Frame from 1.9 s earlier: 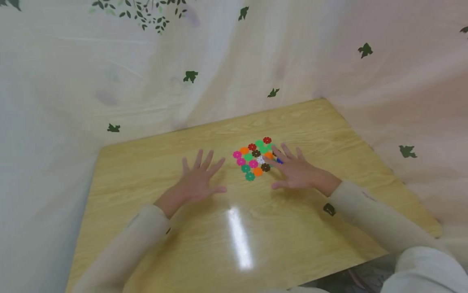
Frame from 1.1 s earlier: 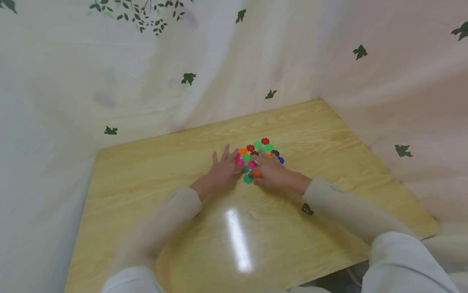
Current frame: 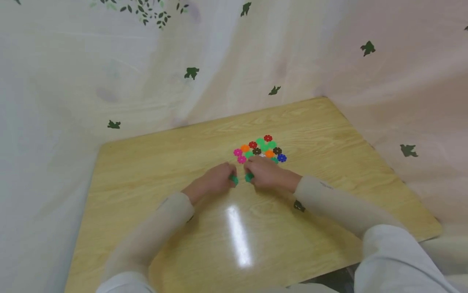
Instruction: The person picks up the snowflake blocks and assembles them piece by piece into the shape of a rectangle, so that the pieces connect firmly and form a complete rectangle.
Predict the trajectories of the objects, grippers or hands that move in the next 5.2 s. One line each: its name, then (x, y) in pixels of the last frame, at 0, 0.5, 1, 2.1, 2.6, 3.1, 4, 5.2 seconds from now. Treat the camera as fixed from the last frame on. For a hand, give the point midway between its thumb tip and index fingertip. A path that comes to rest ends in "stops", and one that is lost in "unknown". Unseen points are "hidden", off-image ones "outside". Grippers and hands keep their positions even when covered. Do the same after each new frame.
teal snowflake block: (249, 177) (243, 173) (238, 178) stops
orange snowflake block: (258, 170) (258, 170) (258, 170) (258, 170) (258, 170) (257, 169) (256, 169) (247, 170)
right hand: (251, 180) (243, 175) (240, 179) (240, 177) (256, 161) (262, 173) (257, 170) (246, 167)

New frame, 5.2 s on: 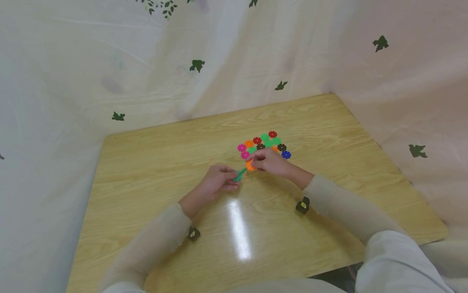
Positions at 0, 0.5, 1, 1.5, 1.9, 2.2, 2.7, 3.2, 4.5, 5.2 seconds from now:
teal snowflake block: (238, 177) (238, 177) (237, 177) (236, 179) (236, 179) (237, 179) (236, 178) (245, 187) stops
teal snowflake block: (243, 172) (243, 172) (243, 172) (241, 174) (241, 173) (241, 174) (240, 172) (245, 180) stops
orange snowflake block: (250, 165) (249, 167) (248, 168) (249, 170) (248, 168) (247, 169) (246, 168) (246, 172) (242, 172) (247, 174)
dark brown snowflake block: hidden hidden hidden hidden hidden hidden hidden hidden (268, 162) (252, 163)
left hand: (239, 174) (240, 174) (239, 175) (238, 175) (237, 176) (237, 176) (238, 174) (246, 182) (243, 176) (247, 177)
right hand: (250, 163) (249, 165) (247, 166) (248, 167) (247, 166) (247, 166) (245, 164) (244, 168) (270, 164) (253, 162)

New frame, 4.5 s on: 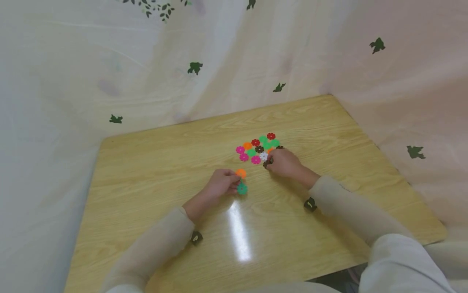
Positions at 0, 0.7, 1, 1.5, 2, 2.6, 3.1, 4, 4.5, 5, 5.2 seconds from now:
teal snowflake block: (242, 189) (243, 191) (241, 193) (239, 195) (237, 197) (232, 194) (236, 192) (242, 196) stops
teal snowflake block: (241, 181) (244, 184) (243, 184) (242, 187) (240, 189) (235, 186) (238, 184) (243, 189) stops
dark brown snowflake block: (267, 164) (251, 165) (247, 168) (246, 172) (244, 175) (236, 171) (238, 169) (241, 172) stops
white snowflake block: (263, 156) (263, 156) (263, 156) (263, 156) (263, 156) (263, 156) (262, 159) (240, 162) (240, 163) (241, 166) (240, 167)
right hand: (269, 166) (251, 164) (247, 168) (246, 172) (244, 174) (266, 155) (265, 159) (241, 160) (240, 161) (241, 164) (241, 166)

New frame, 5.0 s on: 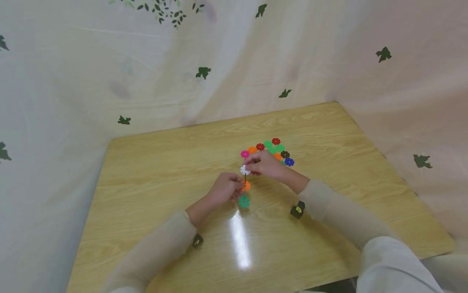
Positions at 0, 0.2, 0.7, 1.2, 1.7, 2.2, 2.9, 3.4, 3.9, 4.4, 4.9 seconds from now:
teal snowflake block: (244, 202) (243, 202) (243, 201) (241, 202) (239, 206) (239, 204) (238, 200) (234, 203) (234, 206) (231, 206) (226, 208)
teal snowflake block: (245, 195) (245, 195) (244, 193) (241, 194) (239, 198) (240, 196) (239, 193) (237, 196) (237, 199) (235, 198) (231, 200)
orange snowflake block: (246, 186) (246, 187) (245, 185) (242, 185) (239, 189) (240, 188) (240, 184) (239, 188) (239, 191) (238, 190) (236, 193)
dark brown snowflake block: (245, 179) (245, 179) (244, 179) (242, 178) (239, 181) (240, 181) (241, 177) (241, 181) (242, 184) (241, 185) (239, 187)
white snowflake block: (245, 169) (245, 171) (244, 170) (242, 171) (240, 174) (241, 174) (243, 170) (244, 174) (245, 177) (246, 178) (244, 180)
pink snowflake block: (258, 165) (258, 165) (258, 165) (258, 165) (258, 165) (258, 165) (255, 167) (246, 166) (248, 169) (248, 170) (245, 173)
left hand: (246, 186) (245, 186) (244, 184) (242, 175) (239, 178) (241, 177) (243, 172) (243, 176) (245, 179) stops
right hand: (245, 168) (245, 169) (243, 169) (242, 169) (260, 158) (265, 164) (257, 165) (247, 164) (249, 169) (248, 170) (245, 171)

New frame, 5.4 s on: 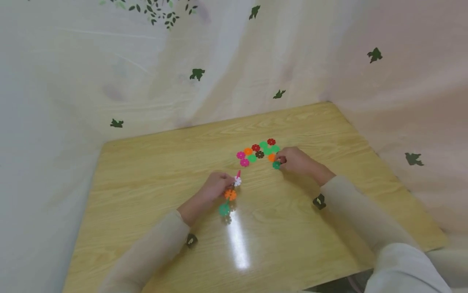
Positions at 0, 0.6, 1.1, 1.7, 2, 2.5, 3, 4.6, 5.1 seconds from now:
teal snowflake block: (224, 210) (226, 211) (230, 215) (232, 218) (230, 217) (224, 215) (226, 216) (238, 226) (246, 225)
teal snowflake block: (227, 203) (229, 204) (233, 207) (234, 210) (233, 209) (228, 208) (230, 209) (238, 217) (244, 216)
orange snowflake block: (230, 195) (232, 196) (234, 199) (236, 202) (235, 202) (232, 200) (233, 202) (239, 209) (243, 208)
dark brown snowflake block: (234, 188) (236, 189) (237, 192) (238, 195) (238, 194) (235, 194) (237, 195) (239, 201) (242, 201)
white snowflake block: (237, 181) (240, 183) (239, 186) (242, 188) (241, 188) (239, 186) (241, 188) (239, 193) (240, 193)
pink snowflake block: (238, 174) (241, 175) (241, 178) (244, 180) (243, 180) (242, 180) (243, 181) (240, 186) (240, 186)
teal snowflake block: (276, 165) (271, 171) (254, 173) (246, 171) (245, 173) (245, 174) (245, 174) (240, 179) (239, 179)
right hand: (277, 164) (271, 173) (254, 171) (246, 170) (245, 171) (245, 171) (245, 171) (260, 164) (286, 165)

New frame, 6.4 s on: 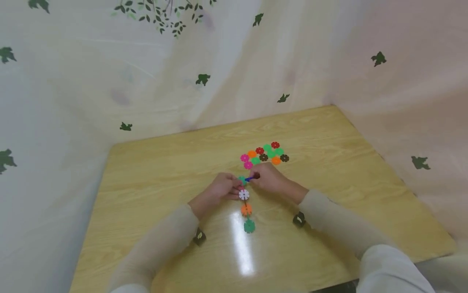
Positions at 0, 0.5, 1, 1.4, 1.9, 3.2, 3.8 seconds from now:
teal snowflake block: (249, 226) (251, 227) (244, 229) (241, 229) (237, 225) stops
teal snowflake block: (248, 218) (249, 218) (243, 221) (240, 221) (235, 216) stops
orange snowflake block: (246, 210) (248, 210) (241, 212) (238, 213) (233, 209) stops
dark brown snowflake block: (246, 203) (246, 203) (239, 205) (236, 206) (232, 202) stops
white snowflake block: (244, 195) (245, 195) (237, 197) (234, 198) (230, 195) stops
pink snowflake block: (244, 187) (243, 188) (236, 191) (233, 191) (228, 188) stops
teal snowflake block: (243, 181) (242, 181) (235, 184) (231, 184) (227, 181) stops
blue snowflake block: (249, 179) (248, 180) (241, 182) (238, 183) (233, 180) stops
pink snowflake block: (248, 165) (248, 165) (248, 165) (249, 166) (248, 173) (238, 177) (238, 178)
left hand: (243, 184) (244, 186) (236, 187) (232, 187) (227, 184) stops
right hand: (251, 181) (250, 183) (251, 168) (251, 167) (250, 173) (239, 175) (252, 160)

